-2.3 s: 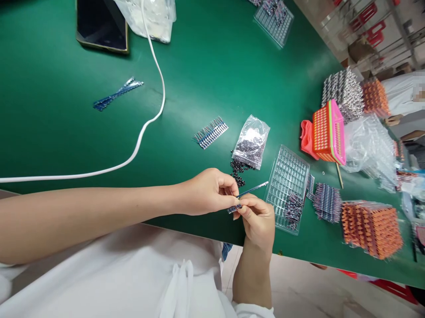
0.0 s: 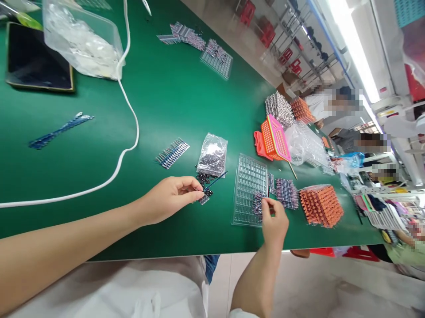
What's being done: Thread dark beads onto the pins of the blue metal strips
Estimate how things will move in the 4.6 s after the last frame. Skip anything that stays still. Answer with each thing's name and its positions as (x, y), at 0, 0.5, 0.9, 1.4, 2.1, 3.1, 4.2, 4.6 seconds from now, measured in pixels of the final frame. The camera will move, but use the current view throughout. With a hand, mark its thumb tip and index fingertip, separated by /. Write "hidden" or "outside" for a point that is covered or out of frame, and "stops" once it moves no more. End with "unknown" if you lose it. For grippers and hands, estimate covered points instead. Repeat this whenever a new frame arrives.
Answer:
right hand: (264, 202)/(262, 200) (237, 205)/(234, 198) (221, 205)/(212, 199) (216, 207)/(208, 201) (212, 204)/(208, 204) (214, 205)/(209, 203) (216, 203)/(209, 205) (215, 205)/(210, 206)

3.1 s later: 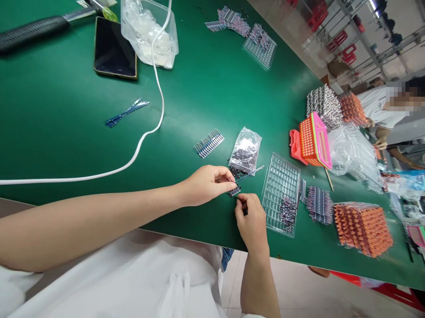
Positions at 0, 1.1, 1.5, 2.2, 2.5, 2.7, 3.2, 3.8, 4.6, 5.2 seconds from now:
blue metal strip with pins: (236, 188) (237, 187) (237, 188) (237, 187) (237, 187) (236, 186) (236, 187) (236, 188) (244, 202) (245, 203)
left hand: (238, 186)/(234, 188) (240, 187)/(234, 189) (239, 188)/(234, 189) (240, 187)/(234, 188) (239, 187)/(233, 188) (239, 187)/(234, 188) (239, 186)/(234, 189) (239, 186)/(234, 189) (242, 203)/(240, 206) (242, 204)/(239, 206)
right hand: (241, 201)/(236, 198) (243, 200)/(237, 200) (241, 201)/(236, 202) (242, 200)/(238, 201) (242, 199)/(241, 202) (241, 198)/(240, 201) (242, 204)/(239, 206) (242, 200)/(239, 199) (247, 204)/(249, 203) (249, 204)/(252, 204)

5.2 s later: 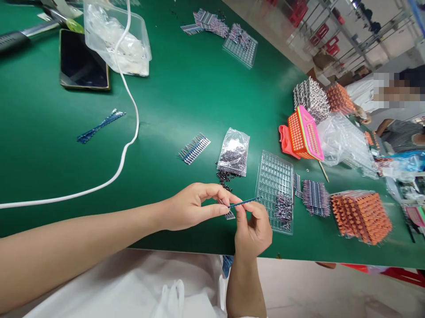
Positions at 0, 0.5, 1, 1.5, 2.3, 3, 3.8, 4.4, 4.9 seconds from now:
left hand: (229, 209)/(227, 211) (228, 210)/(228, 212) (230, 210)/(228, 211) (231, 203)/(229, 203) (231, 205)/(228, 206) (231, 205)/(228, 207) (231, 208)/(227, 206) (229, 209)/(226, 210) (227, 212)/(225, 216)
right hand: (240, 207)/(242, 207) (238, 208)/(240, 206) (238, 207)/(239, 205) (238, 211)/(239, 213) (238, 210)/(239, 211) (236, 210)/(237, 210) (235, 210)/(235, 210) (231, 214)/(233, 212) (229, 218)/(230, 213)

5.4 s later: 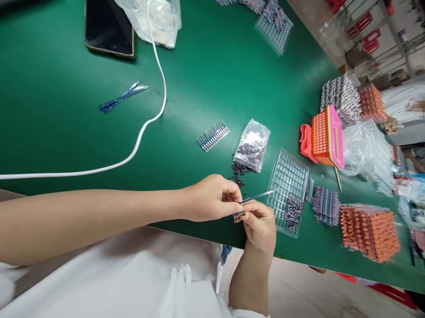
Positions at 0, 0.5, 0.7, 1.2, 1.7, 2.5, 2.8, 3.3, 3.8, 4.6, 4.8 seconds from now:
blue metal strip with pins: (242, 208) (242, 206) (241, 206) (240, 207) (240, 206) (245, 195) (245, 195) (246, 200) (245, 207) (244, 190) (244, 190)
left hand: (242, 208)/(237, 213) (241, 208)/(236, 213) (240, 208)/(235, 211) (240, 208)/(236, 212) (241, 207)/(235, 211) (246, 199)/(241, 201) (243, 203)/(243, 197) (244, 200)/(238, 207) (244, 206)/(237, 212) (246, 192)/(237, 194) (247, 191)/(238, 194)
right hand: (242, 214)/(244, 210) (241, 212)/(243, 209) (241, 212)/(242, 209) (240, 212)/(241, 209) (240, 212)/(241, 208) (249, 207)/(247, 198) (247, 202)/(244, 202) (246, 206)/(244, 204) (249, 206)/(244, 206) (304, 221)/(300, 217) (304, 221)/(299, 218)

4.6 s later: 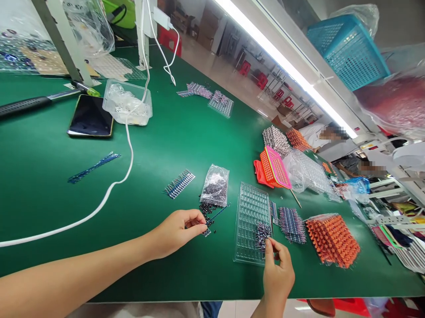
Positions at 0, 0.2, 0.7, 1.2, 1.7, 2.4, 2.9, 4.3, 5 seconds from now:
blue metal strip with pins: (209, 226) (208, 226) (208, 225) (208, 223) (206, 220) (210, 229) (211, 230) (214, 236) (213, 235)
left hand: (210, 227)/(204, 232) (210, 226)/(204, 232) (209, 227)/(204, 232) (209, 222)/(204, 227) (207, 220)/(203, 223) (211, 228)/(208, 231) (213, 232)/(209, 233) (209, 238)/(209, 240) (210, 236)/(210, 239)
right hand: (269, 243)/(268, 241) (270, 243)/(269, 242) (277, 245)/(277, 245) (270, 240)/(271, 235) (219, 235)/(214, 231) (219, 238)/(214, 241) (218, 236)/(215, 233) stops

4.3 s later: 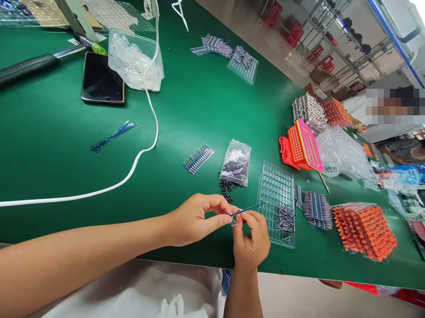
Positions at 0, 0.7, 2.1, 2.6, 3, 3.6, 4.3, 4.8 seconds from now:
left hand: (232, 219)/(231, 221) (232, 217)/(232, 219) (233, 212)/(230, 212) (233, 213)/(230, 214) (233, 212)/(230, 213) (234, 215)/(229, 215) (232, 219)/(227, 218) (232, 219)/(227, 219)
right hand: (239, 216)/(238, 213) (238, 217)/(237, 213) (240, 220)/(238, 219) (239, 220)/(238, 219) (238, 220)/(237, 218) (236, 221)/(235, 221) stops

